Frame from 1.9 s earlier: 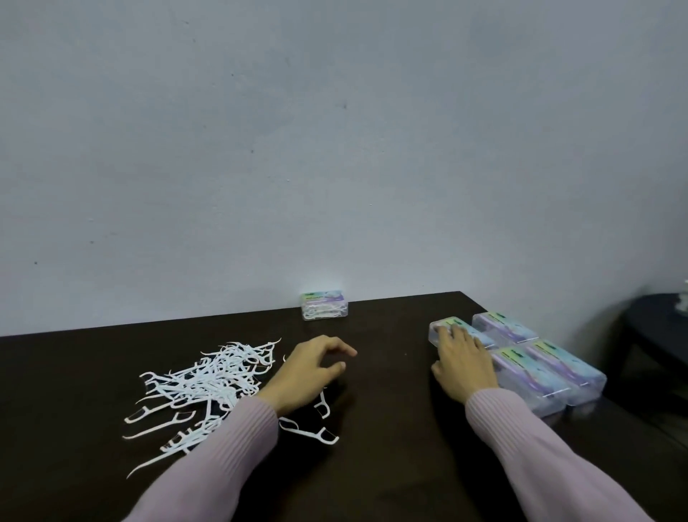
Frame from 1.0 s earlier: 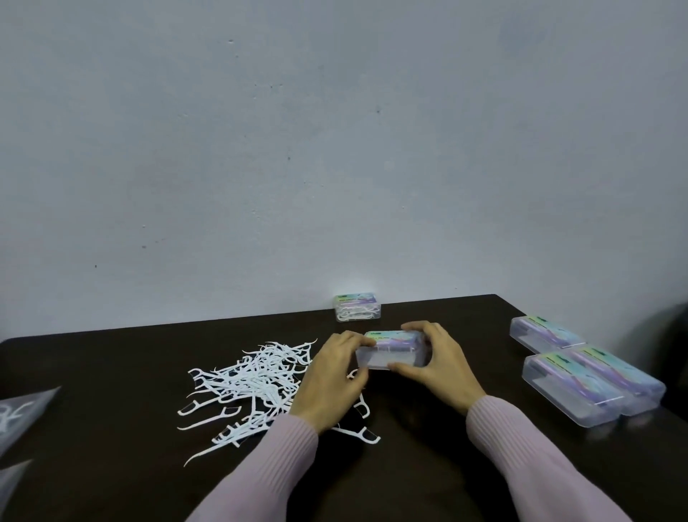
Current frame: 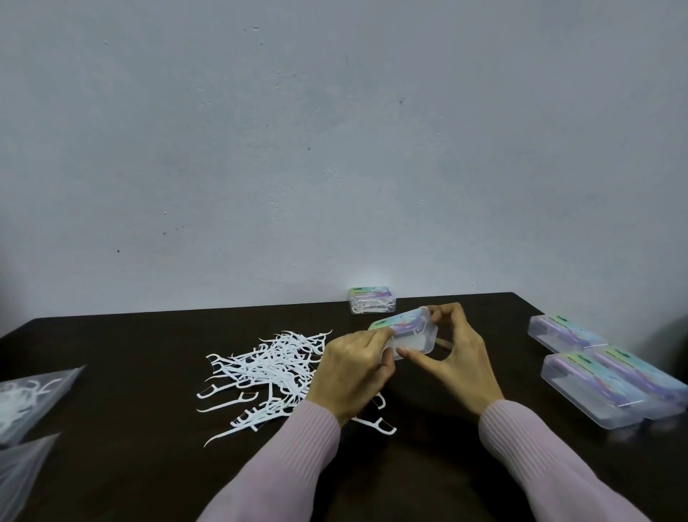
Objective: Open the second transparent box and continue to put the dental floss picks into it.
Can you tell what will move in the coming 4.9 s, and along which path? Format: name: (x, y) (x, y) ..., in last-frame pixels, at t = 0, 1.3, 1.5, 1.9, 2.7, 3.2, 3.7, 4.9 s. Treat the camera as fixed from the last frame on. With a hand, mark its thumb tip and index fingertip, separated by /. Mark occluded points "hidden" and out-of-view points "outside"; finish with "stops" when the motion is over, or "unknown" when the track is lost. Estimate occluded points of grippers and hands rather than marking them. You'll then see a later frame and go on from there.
transparent hinged plastic box: (404, 334) (418, 341) stops
left hand: (389, 349)/(392, 336) (362, 340)/(372, 325) (369, 351)/(378, 339) (321, 374)/(320, 354) (289, 388)/(277, 331) (261, 417)/(264, 369) (253, 392)/(291, 354) (272, 346)/(268, 341)
right hand: (397, 352)/(425, 320) (419, 371)/(438, 327) (422, 360)/(440, 331) (369, 394)/(370, 365) (324, 380)/(304, 351) (325, 404)/(325, 393) (323, 388)/(299, 359) (314, 355)/(316, 352)

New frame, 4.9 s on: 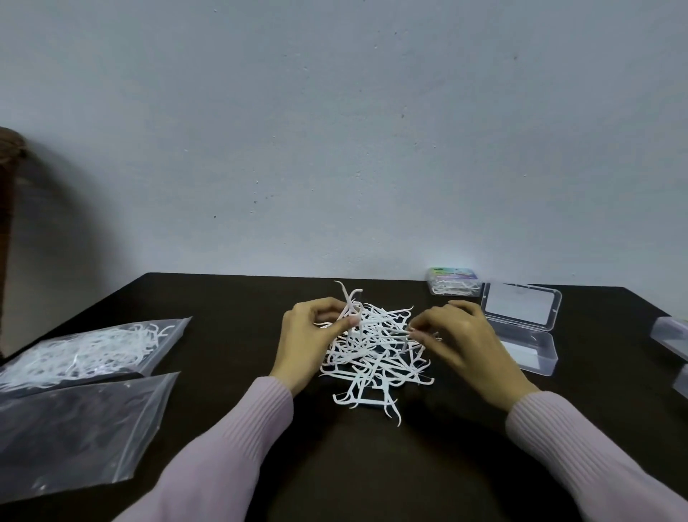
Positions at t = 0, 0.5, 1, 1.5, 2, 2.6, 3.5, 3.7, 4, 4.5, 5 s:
small bunch of white floss picks: (412, 334) (431, 316) (485, 302) (570, 309) (554, 330) (552, 346) stops
tangled bunch of white floss picks: (347, 309) (345, 304) (368, 298) (455, 293) (476, 286) (476, 290) (483, 292) (467, 287) (476, 295) (511, 327) (511, 323)
left hand: (364, 317)/(359, 312) (361, 309)/(355, 304) (382, 304)/(374, 299) (461, 289)/(453, 287) (479, 285)/(473, 283) (479, 287)/(478, 283) (485, 293)/(485, 292) (472, 286)/(471, 287) (488, 300)/(482, 294) (526, 340)/(522, 325) (519, 335)/(516, 312)
right hand: (409, 331)/(409, 329) (429, 309)/(431, 308) (482, 288)/(479, 283) (557, 304)/(562, 296) (533, 317)/(534, 311) (510, 324)/(507, 310) (531, 309)/(525, 296) (520, 319)/(517, 313) (511, 344)/(502, 339) (514, 342)/(523, 322) (508, 334)/(511, 318)

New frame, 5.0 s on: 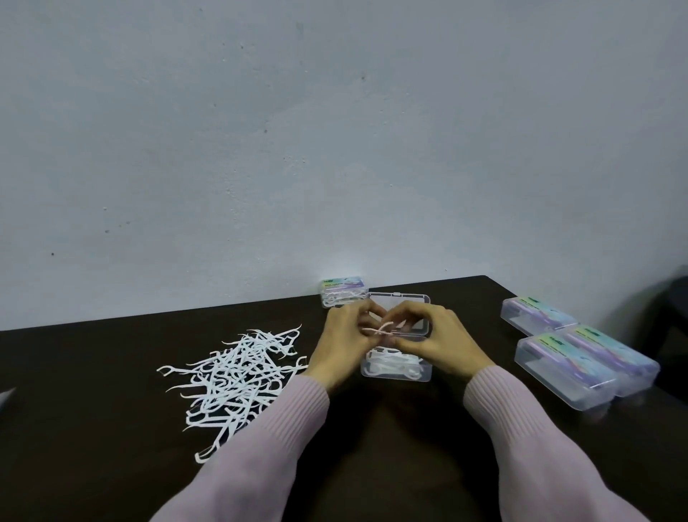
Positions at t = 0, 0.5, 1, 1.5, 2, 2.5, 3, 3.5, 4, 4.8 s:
pile of white floss picks: (237, 380) (237, 380) (237, 380) (237, 380) (237, 380) (237, 380) (237, 380) (232, 395) (231, 389) (234, 375)
tangled bunch of white floss picks: (383, 329) (385, 317) (359, 337) (375, 337) (383, 320) (385, 349) hidden hidden hidden hidden
left hand: (392, 339)/(388, 317) (376, 323)/(377, 317) (360, 332)/(368, 345) (361, 329)/(365, 324) (374, 333)/(366, 327) (368, 332)/(380, 324) (288, 378)/(297, 365) (245, 434)/(253, 375) (234, 421)/(230, 381) (231, 404)/(234, 388)
right hand: (376, 342)/(379, 326) (397, 314)/(399, 306) (354, 352)/(361, 353) (387, 341)/(382, 335) (393, 322)/(388, 315) (393, 336)/(386, 325) (331, 365)/(321, 351) (275, 412)/(281, 365) (269, 411)/(275, 376) (272, 381)/(278, 375)

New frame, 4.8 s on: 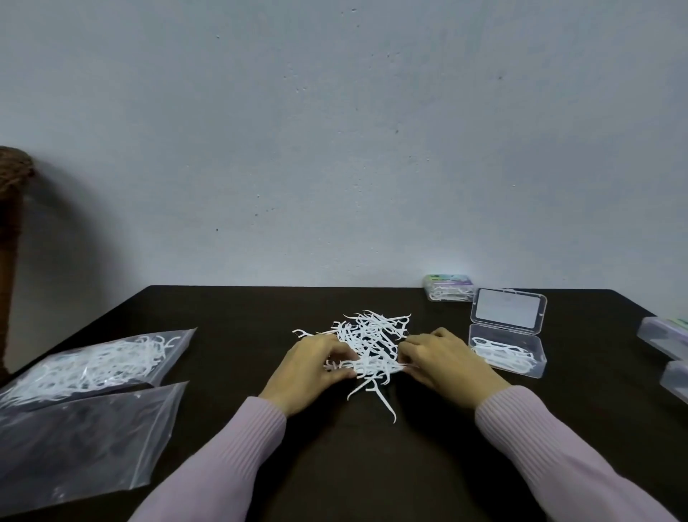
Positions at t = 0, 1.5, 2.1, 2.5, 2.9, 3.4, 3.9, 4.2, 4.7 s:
small bundle of white floss picks: (363, 367) (473, 306) (509, 327) (501, 348) (501, 348) hidden hidden hidden hidden
left hand: (358, 369)/(360, 356) (467, 314)/(472, 297) (499, 333)/(506, 318) (479, 330)/(482, 318) (483, 333)/(487, 328) (481, 329)/(491, 324) (377, 384)/(383, 350) (368, 382)/(369, 349) (359, 372)/(361, 355)
right hand: (394, 356)/(397, 352) (512, 333)/(501, 319) (535, 331)/(532, 326) (521, 338)/(518, 336) (507, 339)/(500, 336) (501, 337)/(490, 333) (416, 370)/(407, 349) (404, 366)/(393, 349) (388, 368)/(388, 346)

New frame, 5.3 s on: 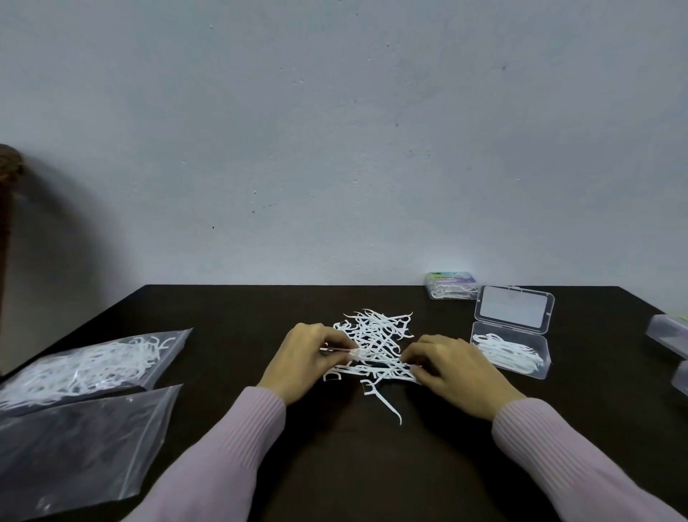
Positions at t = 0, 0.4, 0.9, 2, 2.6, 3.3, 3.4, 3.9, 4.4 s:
small bundle of white floss picks: (371, 362) (373, 356) (392, 332) (504, 326) (511, 339) (510, 337) (508, 338) (511, 324) (527, 318)
left hand: (358, 352)/(359, 341) (352, 341)/(355, 332) (358, 325)/(361, 316) (503, 326)/(509, 314) (487, 343)/(491, 324) (505, 335)/(501, 323) (501, 348)/(500, 330) (476, 325)/(481, 313) (480, 322)/(483, 311)
right hand: (401, 356)/(392, 347) (406, 356)/(406, 353) (434, 338)/(432, 336) (544, 337)/(543, 334) (540, 328)/(539, 325) (520, 331)/(522, 329) (510, 332)/(516, 332) (512, 318)/(521, 320) (531, 304)/(536, 304)

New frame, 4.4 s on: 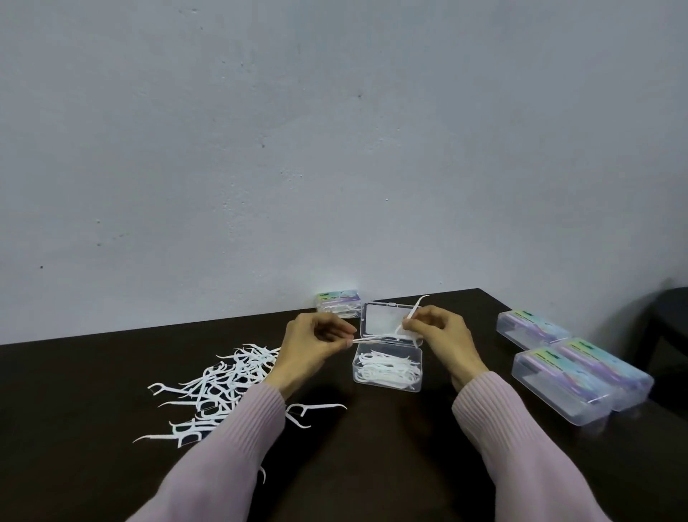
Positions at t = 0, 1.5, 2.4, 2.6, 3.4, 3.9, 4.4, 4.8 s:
small bundle of white floss picks: (396, 334) (391, 348) (393, 339) (393, 337) (388, 309) (375, 321) (387, 328) (387, 364)
left hand: (355, 344)/(357, 333) (367, 353)/(371, 338) (375, 351)/(369, 333) (370, 348)/(365, 331) (364, 329)/(365, 321) (353, 331)/(353, 324) (361, 336)/(362, 329) (373, 352)/(376, 348)
right hand: (399, 319)/(402, 319) (398, 352)/(390, 340) (393, 338)/(396, 322) (398, 338)/(399, 322) (414, 308)/(409, 322) (379, 347)/(388, 330) (399, 342)/(399, 334) (410, 354)/(388, 350)

